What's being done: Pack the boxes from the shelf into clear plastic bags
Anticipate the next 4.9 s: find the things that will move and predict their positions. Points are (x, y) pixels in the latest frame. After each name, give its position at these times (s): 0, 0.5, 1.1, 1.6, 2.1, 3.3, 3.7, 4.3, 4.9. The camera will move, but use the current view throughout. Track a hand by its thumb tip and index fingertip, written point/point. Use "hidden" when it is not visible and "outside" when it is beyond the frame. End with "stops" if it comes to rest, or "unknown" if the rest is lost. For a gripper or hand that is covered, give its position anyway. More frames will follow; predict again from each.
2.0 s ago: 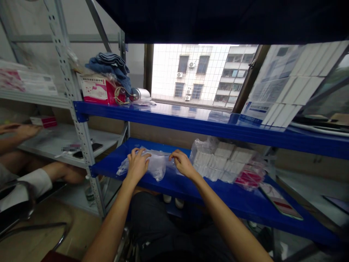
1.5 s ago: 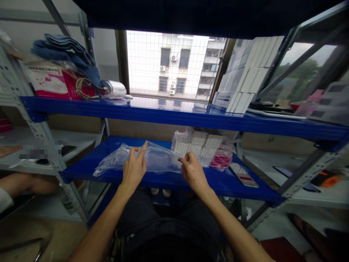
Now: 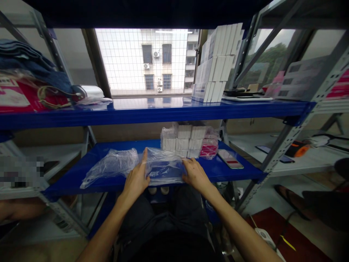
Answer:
clear plastic bag: (165, 167) (163, 166) (163, 171) (164, 169) (158, 179) stops
stack of white and blue medicine boxes: (225, 41) (225, 41) (225, 41) (225, 41) (225, 41) (171, 110) (165, 162) (161, 172) (161, 163)
left hand: (146, 176)/(145, 152) (153, 172)/(152, 162) (156, 182)/(163, 171) (157, 167)/(160, 164) (170, 96)/(176, 94) (147, 112)/(142, 97) unknown
right hand: (186, 175)/(179, 161) (180, 172)/(175, 162) (176, 175)/(166, 169) (173, 164)/(167, 163) (187, 110)/(179, 101) (197, 107)/(197, 85) (175, 157)/(178, 143) (169, 183)/(174, 155) (171, 169)/(178, 148)

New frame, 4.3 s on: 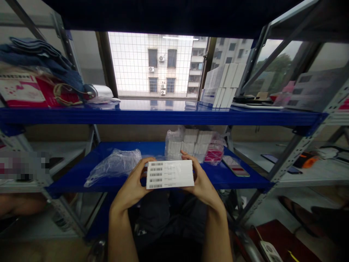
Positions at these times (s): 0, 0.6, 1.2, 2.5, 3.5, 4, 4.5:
clear plastic bag: (168, 181) (168, 181) (168, 181) (172, 179) (169, 171) (170, 171) (172, 172)
stack of white and blue medicine boxes: (170, 174) (169, 165) (167, 160) (172, 168) (169, 169) stops
left hand: (160, 186)/(156, 162) (160, 174)/(149, 150) (160, 159)/(156, 153) (160, 164)/(160, 158) (176, 169)/(172, 153) (173, 166)/(173, 161) (171, 163)/(169, 160)
right hand: (176, 186)/(183, 158) (179, 172)/(186, 151) (174, 168)/(181, 153) (188, 164)/(181, 171) (175, 167)/(173, 160) (177, 165)/(173, 158) (176, 169)/(177, 164)

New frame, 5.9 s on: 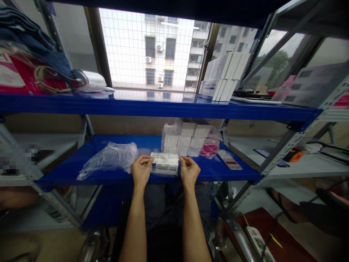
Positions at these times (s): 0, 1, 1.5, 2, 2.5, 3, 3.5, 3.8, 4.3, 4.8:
clear plastic bag: (165, 164) (159, 166) (172, 131) stops
stack of white and blue medicine boxes: (165, 163) (161, 163) (173, 128) stops
clear plastic bag: hidden hidden hidden hidden (114, 158) (116, 154) (119, 155) (119, 160) (117, 147) (157, 157)
left hand: (153, 158)/(151, 159) (145, 155)/(145, 156) (164, 123)/(165, 119) unknown
right hand: (181, 157)/(180, 158) (163, 174)/(171, 163) (165, 125)/(181, 121) (174, 130)/(181, 122) (155, 151)/(152, 149) (128, 161)/(127, 161) (135, 160)/(133, 155) (131, 156)/(131, 157) (139, 148)/(139, 151) (182, 161)/(175, 158)

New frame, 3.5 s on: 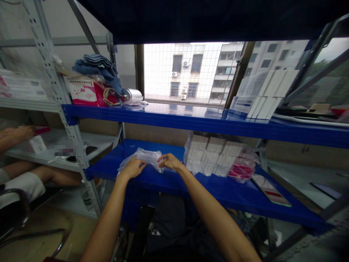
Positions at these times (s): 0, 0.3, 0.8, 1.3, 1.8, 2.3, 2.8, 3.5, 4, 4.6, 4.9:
clear plastic bag: (147, 159) (146, 164) (148, 152) (183, 168) (193, 177) (193, 180) (188, 184) (197, 181) (193, 178) (215, 183) (215, 183)
left hand: (144, 166)/(146, 165) (137, 159)/(143, 158) (135, 154)/(133, 143) (164, 175)/(166, 151) (167, 178)/(176, 156) (175, 178)/(177, 172) (170, 186)/(172, 170) (187, 173)/(192, 173) (182, 186)/(185, 174) (194, 166)/(200, 166) (222, 130)/(231, 128)
right hand: (159, 167)/(158, 162) (156, 163)/(156, 164) (165, 156)/(165, 159) (209, 177)/(200, 173) (221, 193)/(209, 175) (214, 190)/(208, 180) (210, 202)/(202, 174) (202, 171)/(201, 168) (204, 188)/(195, 170) (202, 164)/(205, 170) (222, 139)/(226, 149)

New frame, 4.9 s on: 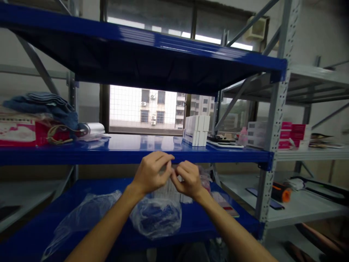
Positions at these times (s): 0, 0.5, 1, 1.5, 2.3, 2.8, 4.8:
stack of white and blue medicine boxes: (198, 123) (200, 122) (185, 127) (170, 203) (157, 215) (150, 216) (155, 209)
left hand: (170, 164)/(175, 161) (178, 146)/(176, 147) (156, 129)/(158, 122) (155, 209)/(149, 186) (147, 232)/(144, 200) (142, 230)/(137, 200) unknown
right hand: (173, 170)/(177, 179) (192, 123)/(206, 113) (196, 133)/(204, 117) (184, 212)/(186, 175) (170, 217)/(171, 191) (163, 221)/(165, 189) (165, 216)/(172, 200)

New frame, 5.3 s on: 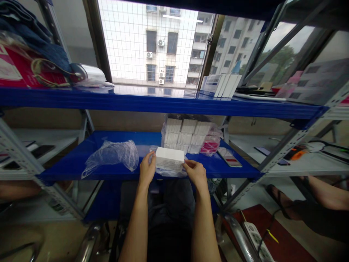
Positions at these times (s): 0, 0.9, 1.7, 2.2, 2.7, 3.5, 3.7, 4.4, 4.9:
clear plastic bag: (169, 168) (176, 159) (178, 163) (175, 165) (173, 165) (171, 163) (171, 160) (175, 160) (175, 164)
left hand: (154, 155)/(155, 152) (164, 154)/(173, 149) (173, 158)/(177, 146) (179, 160)/(180, 156) (171, 154)/(174, 151) (171, 153)/(168, 148) (173, 155)/(168, 149) (176, 156)/(174, 153) (173, 155)/(171, 153)
right hand: (184, 164)/(184, 162) (181, 159)/(181, 157) (187, 155)/(186, 153) (177, 164)/(172, 159) (178, 156)/(176, 156) (169, 171)/(170, 162) (168, 162)/(168, 160) (178, 160)/(177, 155) (176, 161)/(176, 156)

